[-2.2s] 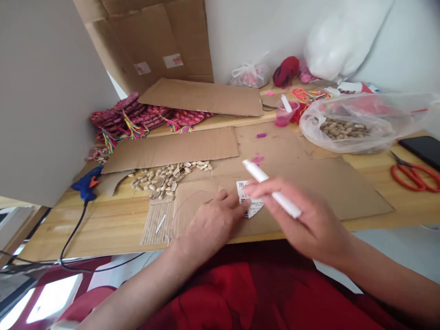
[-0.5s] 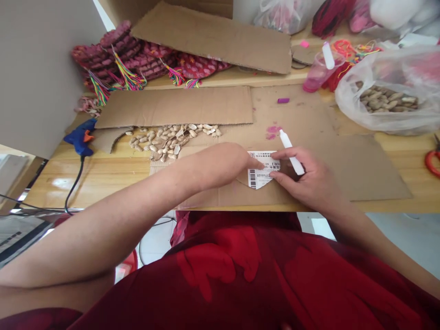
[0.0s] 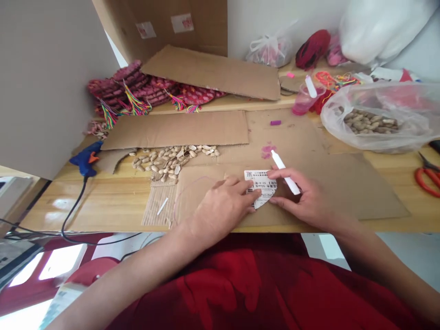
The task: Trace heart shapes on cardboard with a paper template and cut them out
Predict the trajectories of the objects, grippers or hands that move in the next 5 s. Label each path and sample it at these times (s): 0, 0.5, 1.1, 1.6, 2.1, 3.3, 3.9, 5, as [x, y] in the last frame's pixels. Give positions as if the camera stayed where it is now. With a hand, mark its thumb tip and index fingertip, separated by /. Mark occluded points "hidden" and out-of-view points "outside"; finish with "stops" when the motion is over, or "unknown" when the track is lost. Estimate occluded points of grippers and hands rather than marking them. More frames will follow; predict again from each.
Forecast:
left hand: [250, 206]/[258, 193] [251, 206]/[259, 194] [239, 193]/[256, 190] [231, 179]/[254, 177] [226, 180]/[253, 179] [225, 181]/[251, 183] stops

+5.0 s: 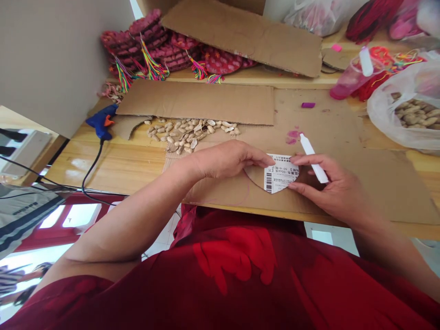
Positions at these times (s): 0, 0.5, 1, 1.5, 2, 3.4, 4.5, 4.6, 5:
white marker pen: [313, 158] [313, 158] [313, 158] [313, 158] [312, 159] [313, 159] [313, 159] [313, 159] [328, 152]
heart-shaped template with printed label: [272, 172] [271, 173] [272, 173] [271, 173] [279, 164] [276, 163] stops
left hand: [243, 163]/[275, 170] [244, 162]/[274, 170] [247, 161]/[273, 169] [245, 163]/[274, 171] [287, 183]/[272, 176] [284, 183]/[285, 166] [280, 185]/[285, 166] stops
right hand: [288, 182]/[292, 164] [290, 183]/[293, 164] [290, 183]/[293, 164] [290, 182]/[293, 165] [290, 182]/[292, 163] [292, 180]/[294, 165] [290, 181]/[293, 165] [290, 181]/[292, 165] [317, 157]/[304, 151]

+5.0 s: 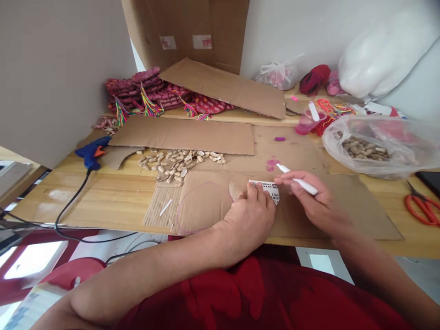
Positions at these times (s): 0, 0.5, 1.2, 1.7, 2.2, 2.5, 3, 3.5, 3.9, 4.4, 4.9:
white marker pen: [298, 180] [239, 178] [223, 178] [222, 183] [223, 188] [224, 169] [225, 169] [227, 172] [229, 173] [230, 169] [244, 160]
heart-shaped template with printed label: [256, 190] [241, 195] [238, 198] [237, 199] [238, 202] [246, 192] [243, 191] [242, 193] [243, 193] [244, 191] [253, 188]
left hand: [264, 209]/[267, 191] [259, 209]/[262, 196] [255, 208]/[262, 195] [256, 207]/[263, 195] [255, 205]/[265, 192] [260, 204]/[264, 192] [260, 205]/[262, 194] [258, 205]/[260, 199] [259, 204]/[260, 199] [260, 203]/[261, 194] [265, 202]/[264, 190]
right hand: [290, 183]/[279, 178] [231, 180]/[235, 186] [215, 183]/[224, 185] [212, 185]/[223, 187] [213, 192]/[224, 193] [217, 171]/[224, 173] [217, 172]/[224, 173] [220, 174]/[226, 177] [223, 175]/[228, 178] [226, 171]/[230, 173] [239, 163]/[242, 165]

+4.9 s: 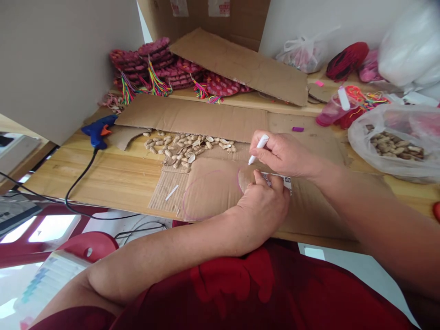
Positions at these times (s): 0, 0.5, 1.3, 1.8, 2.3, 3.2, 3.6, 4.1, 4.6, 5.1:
white marker pen: [258, 149] [252, 151] [273, 152] [277, 154] [283, 153] [280, 154] [293, 153] [296, 154] [296, 153] [307, 160]
right hand: [252, 152]/[255, 155] [246, 152]/[249, 156] [267, 153]/[272, 157] [271, 154]/[275, 159] [277, 153]/[280, 158] [274, 154]/[277, 159] [287, 153]/[289, 158] [288, 154]/[291, 159] [290, 152]/[292, 158] [299, 161]/[302, 165]

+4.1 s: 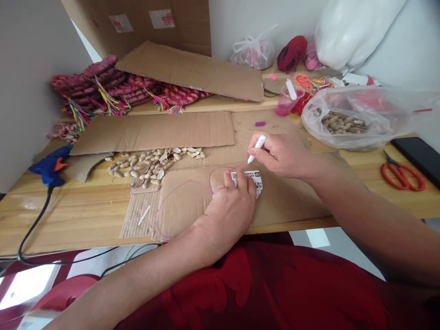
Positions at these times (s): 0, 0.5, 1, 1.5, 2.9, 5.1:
white marker pen: [256, 149] [256, 149] [267, 153] [263, 151] [281, 181] [269, 204]
heart-shaped template with printed label: [236, 181] [236, 181] [236, 181] [236, 180] [241, 180] [248, 194]
left hand: [244, 193]/[248, 176] [242, 194]/[247, 175] [244, 193]/[248, 175] [243, 194]/[247, 176] [243, 191]/[253, 180] [243, 193]/[242, 200]
right hand: [249, 150]/[254, 154] [250, 149]/[254, 153] [259, 155]/[264, 159] [256, 153]/[260, 157] [272, 181]/[275, 187] [259, 204]/[262, 212]

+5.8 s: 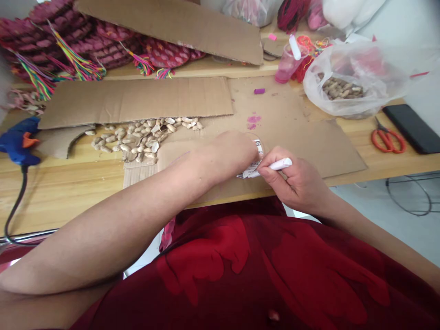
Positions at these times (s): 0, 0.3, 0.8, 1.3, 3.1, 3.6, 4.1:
white marker pen: [271, 168] [266, 171] [281, 152] [284, 134] [267, 174] [255, 173] [238, 168]
heart-shaped template with printed label: [250, 163] [249, 162] [248, 161] [249, 157] [248, 167] [240, 162] [234, 158]
right hand: [260, 170]/[264, 177] [256, 173]/[260, 179] [272, 153]/[275, 159] [276, 134]/[281, 141] [259, 174]/[261, 181] [248, 175]/[247, 178] [229, 172]/[235, 175]

